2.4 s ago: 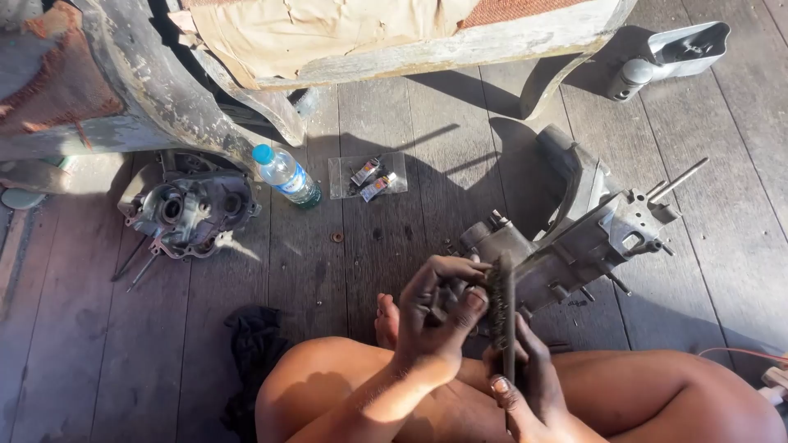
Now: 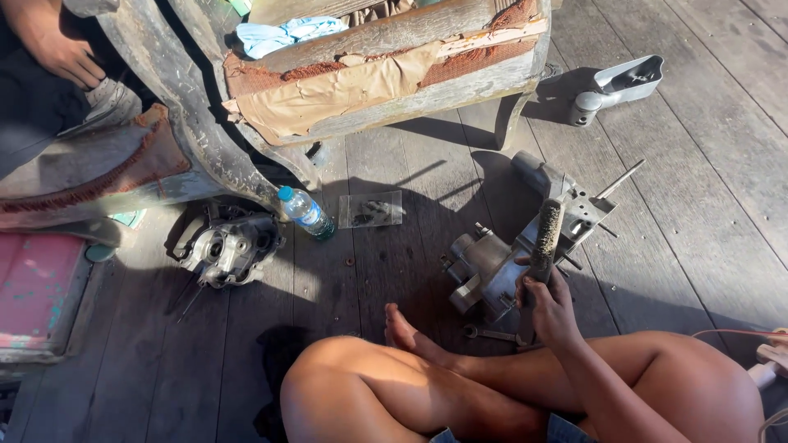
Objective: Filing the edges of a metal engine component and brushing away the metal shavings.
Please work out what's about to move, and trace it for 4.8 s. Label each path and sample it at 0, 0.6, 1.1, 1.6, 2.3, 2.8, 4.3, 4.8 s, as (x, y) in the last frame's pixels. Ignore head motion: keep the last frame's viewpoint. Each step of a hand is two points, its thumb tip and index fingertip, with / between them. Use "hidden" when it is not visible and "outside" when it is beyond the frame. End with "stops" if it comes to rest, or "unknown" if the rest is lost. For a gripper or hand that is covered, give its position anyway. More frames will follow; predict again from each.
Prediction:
wire brush: (542, 261) (543, 261) (545, 260) (538, 259) (538, 293) (556, 303) (542, 286) (546, 298)
small metal engine part with threaded bolt: hidden hidden hidden (466, 261) (493, 314) (490, 308) stops
right hand: (529, 278)/(518, 259) (529, 278)/(520, 258) (530, 279)/(524, 256) (517, 284)/(513, 259) (506, 391)/(506, 380) (512, 355)/(510, 347) (508, 302)/(503, 305) (507, 308)/(500, 307)

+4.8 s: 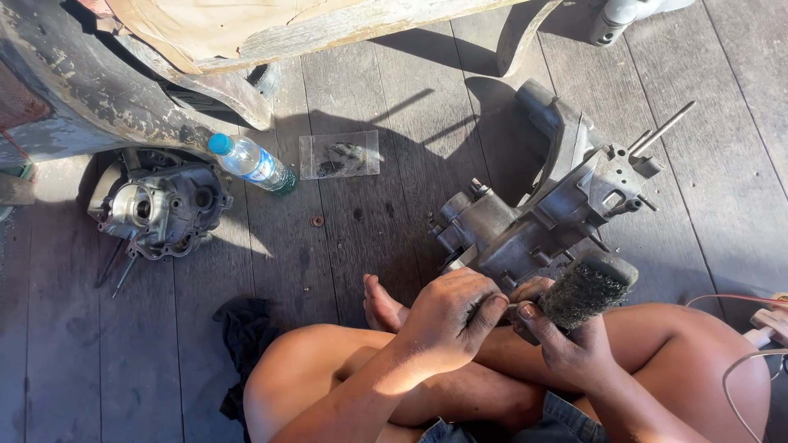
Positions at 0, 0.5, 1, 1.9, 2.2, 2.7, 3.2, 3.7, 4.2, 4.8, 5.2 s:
wire brush: (579, 298) (588, 304) (582, 311) (595, 307) (604, 305) (606, 306) (618, 318) (597, 314) (597, 317) (608, 320) (607, 322)
left hand: (507, 311)/(501, 307) (514, 320)/(505, 303) (522, 317)/(513, 304) (518, 323)/(515, 307) (520, 323)/(513, 310) (518, 325)/(515, 306) (520, 328)/(519, 309) (513, 317)/(518, 305) (509, 321)/(513, 302) (518, 338)/(521, 305) (512, 324)/(516, 311)
right hand: (526, 308)/(516, 304) (534, 310)/(523, 307) (523, 315)/(519, 319) (535, 314)/(523, 315) (541, 316)/(526, 313) (541, 313)/(530, 308) (536, 317)/(532, 316) (534, 313)/(527, 318) stops

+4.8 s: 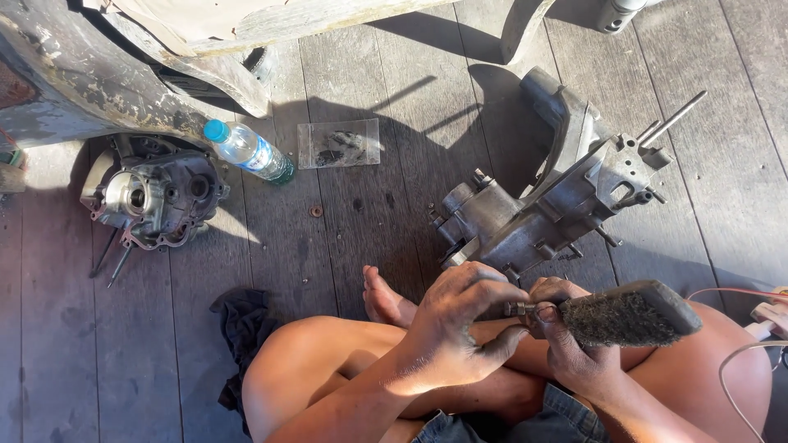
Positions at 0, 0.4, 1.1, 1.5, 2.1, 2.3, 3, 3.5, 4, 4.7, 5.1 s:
wire brush: (613, 316) (612, 318) (624, 299) (626, 316) (606, 276) (618, 284) (540, 322) (562, 255) (698, 259) (504, 333) (526, 318)
small metal engine part with threaded bolt: (518, 309) (517, 312) (521, 305) (525, 309) (530, 321) (530, 325) (510, 318) (522, 328) (481, 296) (490, 317) (516, 333)
left hand: (521, 334)/(525, 301) (515, 319)/(519, 307) (511, 318)/(510, 299) (514, 319)/(516, 301) (519, 342)/(535, 304) (521, 348)/(538, 303) (512, 346)/(512, 297) (527, 345)/(528, 310) (489, 317)/(488, 272) (507, 339)/(506, 293) (533, 359)/(523, 307)
right hand: (537, 309)/(528, 310) (537, 310)/(528, 316) (548, 299)/(537, 308) (546, 305)/(538, 313) (544, 314)/(538, 305) (546, 318)/(539, 303) (513, 324)/(512, 297) (522, 302)/(507, 281) (625, 254)/(618, 249) (487, 331)/(497, 301) (489, 324)/(498, 293)

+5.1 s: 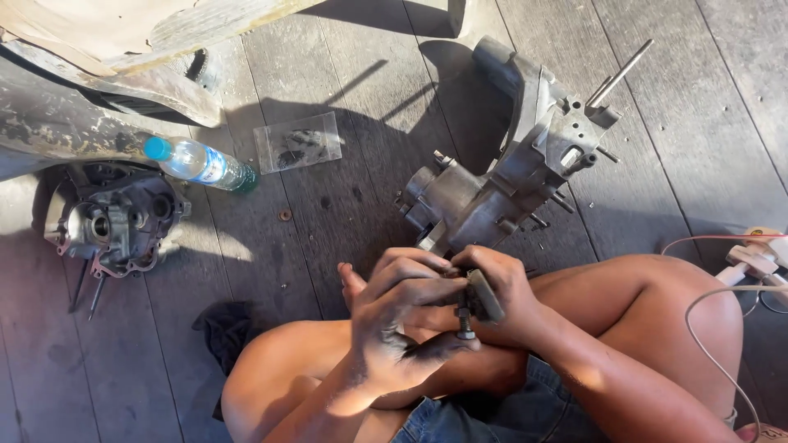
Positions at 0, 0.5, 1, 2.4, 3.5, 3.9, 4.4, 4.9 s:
wire brush: (484, 297) (488, 304) (507, 337) (497, 301) (510, 304) (515, 309) (498, 286) (512, 343)
small metal engine part with threaded bolt: (462, 314) (467, 323) (484, 354) (471, 328) (484, 334) (479, 320) (477, 329) (478, 349)
left hand: (481, 337)/(464, 288) (486, 346)/(470, 301) (500, 371)/(485, 325) (490, 356)/(467, 317) (497, 357)/(477, 320) (496, 353)/(475, 314) (490, 343)/(467, 309) (486, 354)/(476, 329)
right hand: (450, 307)/(454, 275) (458, 293)/(454, 278) (450, 304)/(451, 291) (470, 270)/(460, 260) (467, 277)/(465, 251) (465, 274)/(462, 252) (466, 274)/(455, 256) (453, 306)/(445, 290)

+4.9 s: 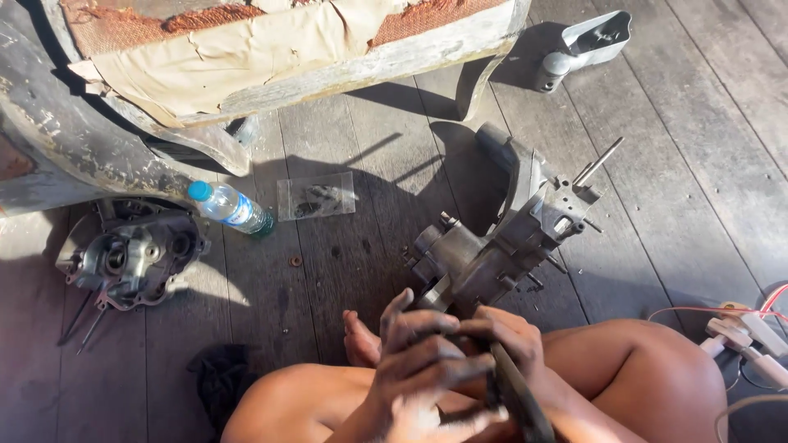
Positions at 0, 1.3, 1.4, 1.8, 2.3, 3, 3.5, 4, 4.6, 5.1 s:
wire brush: (517, 388) (510, 371) (527, 400) (523, 385) (524, 403) (522, 404) (533, 404) (522, 386) (526, 382) (518, 382)
small metal engine part with threaded bolt: (491, 388) (498, 395) (490, 377) (495, 382) (491, 379) (488, 372) (504, 400) (513, 413) (496, 378) (492, 379)
left hand: (497, 393)/(489, 368) (499, 393)/(495, 366) (498, 391)/(492, 362) (499, 386)/(494, 356) (499, 394)/(496, 362) (505, 399)/(497, 361) (511, 410)/(508, 378) (503, 410)/(511, 388) (506, 394)/(497, 366) (510, 400)/(491, 367)
right hand: (463, 350)/(455, 334) (465, 342)/(455, 324) (467, 348)/(457, 325) (466, 347)/(457, 324) (466, 343)/(457, 323) (470, 350)/(459, 327) (462, 349)/(454, 332) (464, 347)/(455, 331) (465, 337)/(459, 313) (464, 340)/(459, 315)

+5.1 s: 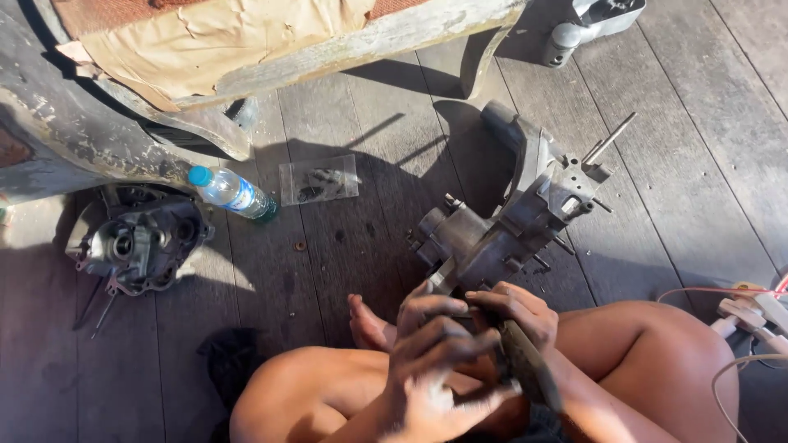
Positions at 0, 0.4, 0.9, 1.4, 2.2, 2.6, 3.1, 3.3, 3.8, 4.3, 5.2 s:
wire brush: (528, 365) (540, 382) (535, 374) (528, 366) (523, 360) (517, 354) (530, 373) (529, 369) (523, 345) (532, 289) (514, 325)
small metal engine part with threaded bolt: (501, 363) (500, 358) (497, 351) (502, 360) (503, 375) (510, 388) (508, 376) (511, 381) (489, 364) (478, 342) (472, 334)
left hand: (520, 384)/(500, 351) (511, 376)/(502, 342) (514, 381)/(504, 342) (513, 381)/(504, 341) (503, 380)/(499, 345) (512, 388)/(504, 360) (507, 385)/(501, 348) (517, 388)/(506, 353) (495, 360)/(488, 337) (479, 336)/(480, 305) (481, 364)/(477, 318)
right hand: (473, 324)/(468, 298) (474, 323)/(464, 303) (475, 317)/(466, 298) (473, 330)/(464, 305) (473, 328)/(465, 306) (474, 327)/(462, 309) (472, 349)/(475, 326) (480, 334)/(475, 322) (479, 311)/(469, 307) (479, 340)/(479, 324) (477, 333)/(468, 307)

